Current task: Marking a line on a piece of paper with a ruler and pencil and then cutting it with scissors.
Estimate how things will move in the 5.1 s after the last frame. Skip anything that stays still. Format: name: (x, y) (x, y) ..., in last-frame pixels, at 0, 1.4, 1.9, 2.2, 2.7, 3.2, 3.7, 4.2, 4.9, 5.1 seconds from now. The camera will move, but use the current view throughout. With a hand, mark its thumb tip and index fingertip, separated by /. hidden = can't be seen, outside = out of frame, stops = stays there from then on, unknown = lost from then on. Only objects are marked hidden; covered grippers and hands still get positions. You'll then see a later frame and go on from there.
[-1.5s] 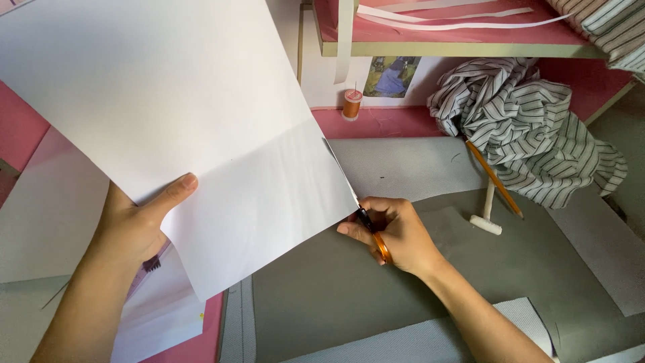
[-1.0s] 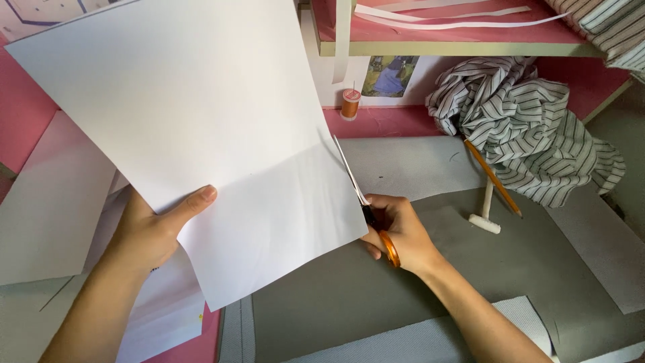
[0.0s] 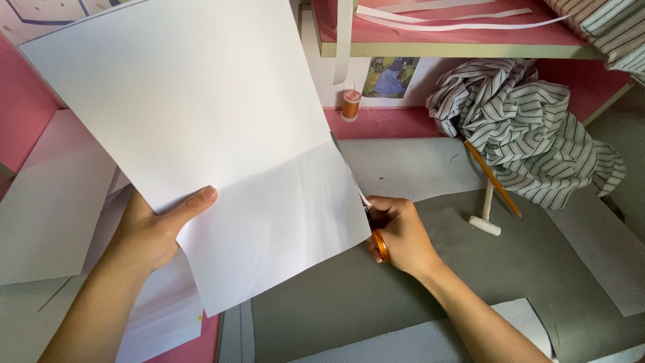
white paper sheet: (214, 136) (243, 154) (242, 154) (246, 157) (245, 158) (246, 160) (245, 162) stops
orange-handled scissors: (367, 210) (372, 207) (374, 212) (373, 206) (372, 207) (375, 213) (376, 225) (375, 197) (370, 206) (372, 207)
left hand: (213, 193)/(200, 152) (228, 207)/(221, 171) (226, 208)/(220, 173) (230, 210)/(222, 176) (231, 207)/(224, 177) (230, 204)/(224, 181) stops
right hand: (376, 238)/(362, 238) (348, 224)/(343, 219) (353, 224)/(351, 220) (353, 213)/(353, 220) (347, 221)/(345, 219) (352, 225)/(348, 222) (356, 228)/(353, 226) (360, 207)/(362, 225) (352, 225)/(349, 224) (356, 234)/(351, 230)

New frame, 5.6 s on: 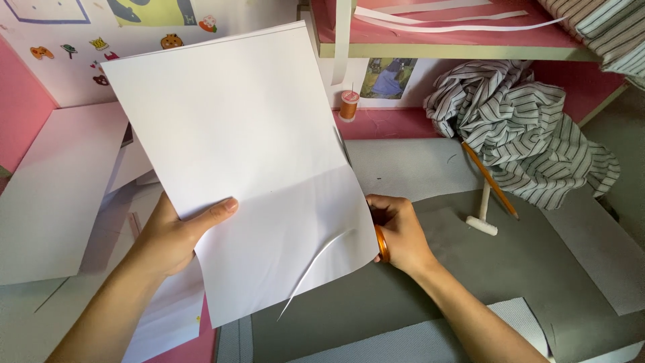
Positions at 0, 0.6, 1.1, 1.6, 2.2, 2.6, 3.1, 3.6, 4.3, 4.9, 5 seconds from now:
white paper sheet: (248, 163) (250, 167) (257, 176) (258, 176) (262, 180) (263, 180) (269, 186) (262, 185) (266, 198) stops
orange-handled scissors: (373, 217) (376, 220) (377, 222) (379, 235) (377, 223) (379, 237) (373, 210) (407, 175) (427, 167) (417, 168) (417, 168)
thin white paper strip: (309, 263) (309, 263) (309, 263) (309, 263) (309, 263) (309, 263) (309, 263) (309, 263) (309, 263) (382, 189) (356, 182)
left hand: (236, 202)/(226, 181) (238, 205)/(229, 181) (242, 212)/(237, 187) (242, 209)/(235, 189) (245, 215)/(238, 192) (246, 214)/(238, 188) (249, 215)/(241, 192) (254, 204)/(238, 202) (313, 278)/(325, 257) (347, 198)/(350, 201) (335, 183)/(334, 191)
right hand: (360, 232)/(350, 227) (347, 220)/(340, 216) (351, 216)/(346, 216) (351, 217)/(347, 216) (350, 217)/(343, 215) (351, 215)/(348, 217) (352, 213)/(344, 212) (384, 174)/(388, 188) (407, 164)/(413, 182) (401, 171)/(402, 181) (401, 171)/(402, 181)

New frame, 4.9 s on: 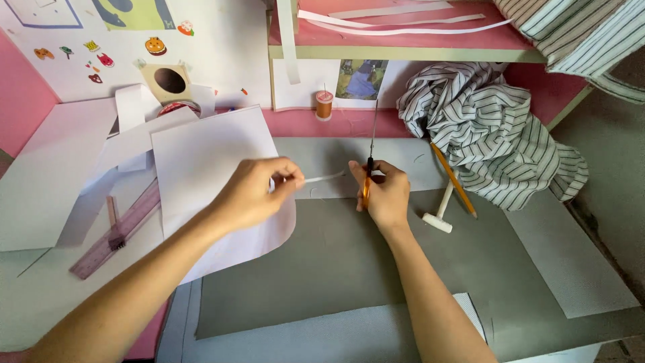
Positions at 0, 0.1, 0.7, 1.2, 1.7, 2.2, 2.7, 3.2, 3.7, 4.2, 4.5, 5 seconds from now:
white paper sheet: (222, 190) (222, 190) (222, 190) (222, 190) (222, 190) (222, 190) (222, 190) (222, 190) (222, 190) (222, 190) (218, 203) (241, 278)
orange-handled scissors: (370, 163) (370, 163) (373, 165) (381, 163) (385, 158) (401, 157) (399, 155) (380, 162) (344, 165) (334, 171) (335, 177) (335, 177)
thin white paper strip: (317, 178) (308, 174) (337, 195) (344, 84) (334, 32) outside stops
translucent purple ruler: (119, 231) (119, 231) (119, 231) (119, 231) (119, 231) (119, 231) (119, 231) (119, 231) (119, 231) (96, 230) (51, 219) (138, 242)
left hand: (297, 188)/(300, 191) (295, 176)/(293, 183) (322, 197)/(318, 205) (351, 66)/(351, 79) outside (369, 151)/(373, 149) (370, 133)/(371, 133) (367, 52)/(390, 28) (160, 149)/(164, 128) (150, 197)/(145, 188) (98, 177)/(105, 178) (165, 207)/(187, 182)
right hand: (353, 165)/(357, 175) (354, 165)/(357, 176) (355, 166)/(359, 176) (360, 160)/(364, 176) (358, 160)/(371, 185) (377, 150)/(375, 168) (378, 148)/(376, 167) (350, 164)/(388, 169) (360, 174)/(365, 167) (331, 179)/(352, 176) (289, 235)/(298, 212) (299, 192)/(304, 187)

